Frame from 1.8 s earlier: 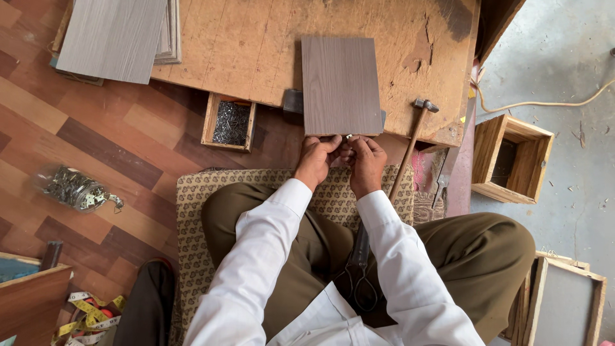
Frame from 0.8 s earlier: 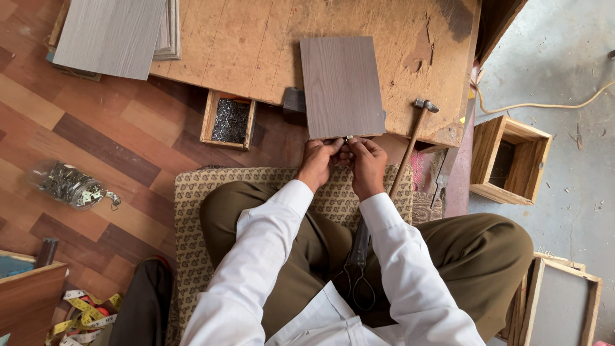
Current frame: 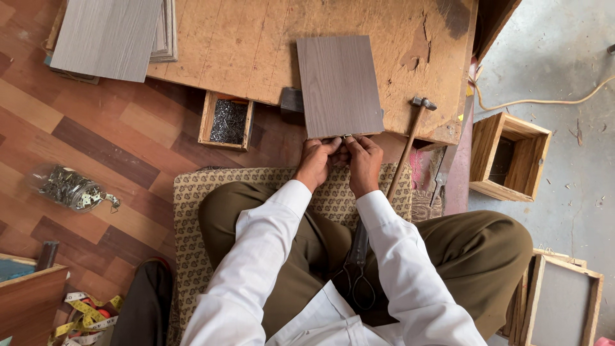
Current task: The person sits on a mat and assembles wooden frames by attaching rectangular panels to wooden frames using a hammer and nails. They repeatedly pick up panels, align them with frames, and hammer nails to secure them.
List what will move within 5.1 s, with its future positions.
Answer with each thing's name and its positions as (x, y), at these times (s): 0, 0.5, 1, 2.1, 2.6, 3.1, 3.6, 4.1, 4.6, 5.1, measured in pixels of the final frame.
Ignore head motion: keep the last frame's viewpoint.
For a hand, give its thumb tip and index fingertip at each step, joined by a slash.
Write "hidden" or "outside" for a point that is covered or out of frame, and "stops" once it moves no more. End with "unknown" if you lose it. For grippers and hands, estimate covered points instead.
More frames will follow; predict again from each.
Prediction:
wooden frame with grey-brown panel: (339, 86) (340, 85) (339, 85) (343, 64) stops
wooden-handled hammer: (409, 144) (409, 144) (409, 144) (409, 152) (409, 153) (412, 156) (413, 156) (414, 151) (396, 146) (372, 151)
small metal hanger hook: (344, 136) (343, 137) (341, 136) (342, 114) stops
left hand: (339, 138)/(342, 139) (337, 138)/(341, 138) (336, 137)/(341, 136) (324, 127)/(319, 128) (237, 131)/(240, 128) (233, 107)/(234, 103) (322, 105)/(326, 100) (339, 105)/(341, 106) stops
right hand: (350, 137)/(344, 139) (349, 136)/(344, 140) (348, 136)/(344, 140) (386, 180)/(394, 171) (388, 173)/(389, 169) (389, 173)/(389, 171) (389, 174)/(389, 170) (393, 171)/(389, 171) (387, 186)/(384, 184) (378, 188)/(385, 179)

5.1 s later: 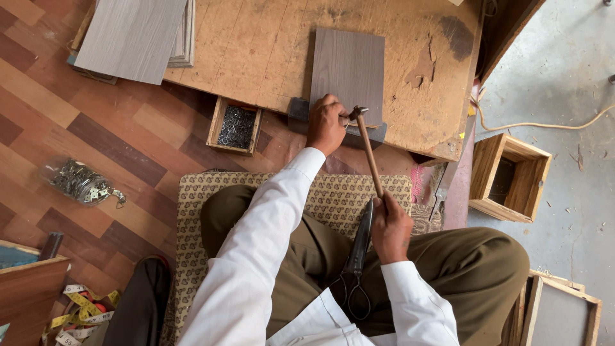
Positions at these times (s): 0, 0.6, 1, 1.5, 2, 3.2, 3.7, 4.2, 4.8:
wooden frame with grey-brown panel: (348, 78) (347, 78) (348, 75) (348, 77) (348, 76) (402, 105) (381, 89) (344, 75) (345, 78)
wooden-handled hammer: (371, 161) (398, 146) (371, 142) (359, 154) (377, 152) (397, 234) (397, 234) (397, 234) (406, 191)
left hand: (342, 117)/(344, 118) (333, 114)/(334, 115) (332, 116)/(333, 117) (333, 116)/(334, 116) (332, 118)/(333, 116) (334, 72)/(337, 71) (252, 107)/(252, 107) (240, 138)/(242, 136) (241, 136)/(244, 133)
right hand: (376, 199)/(383, 190) (390, 195)/(397, 181) (383, 194)/(387, 184) (378, 197)/(382, 189) (377, 197)/(380, 190) (425, 179)/(420, 165) (418, 145)/(417, 133) (368, 127)/(379, 104) (380, 200)/(387, 190)

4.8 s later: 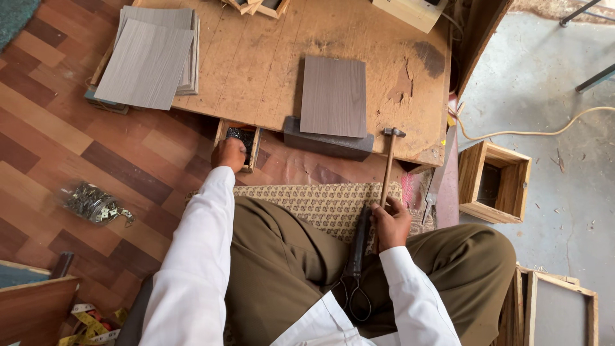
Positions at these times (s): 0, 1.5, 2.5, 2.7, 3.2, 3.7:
wooden-handled hammer: (387, 176) (401, 166) (363, 149) (359, 153) (367, 139) (349, 143)
left hand: (243, 153)/(246, 150) (331, 127)/(333, 127) (332, 128)/(332, 129) (331, 129)/(331, 129) (322, 122)/(328, 112) (322, 122)/(328, 112)
right hand: (374, 203)/(380, 194) (378, 197)/(375, 196) (367, 195)/(373, 186) (367, 198)/(373, 188) (375, 194)/(381, 183) (371, 189)/(376, 179)

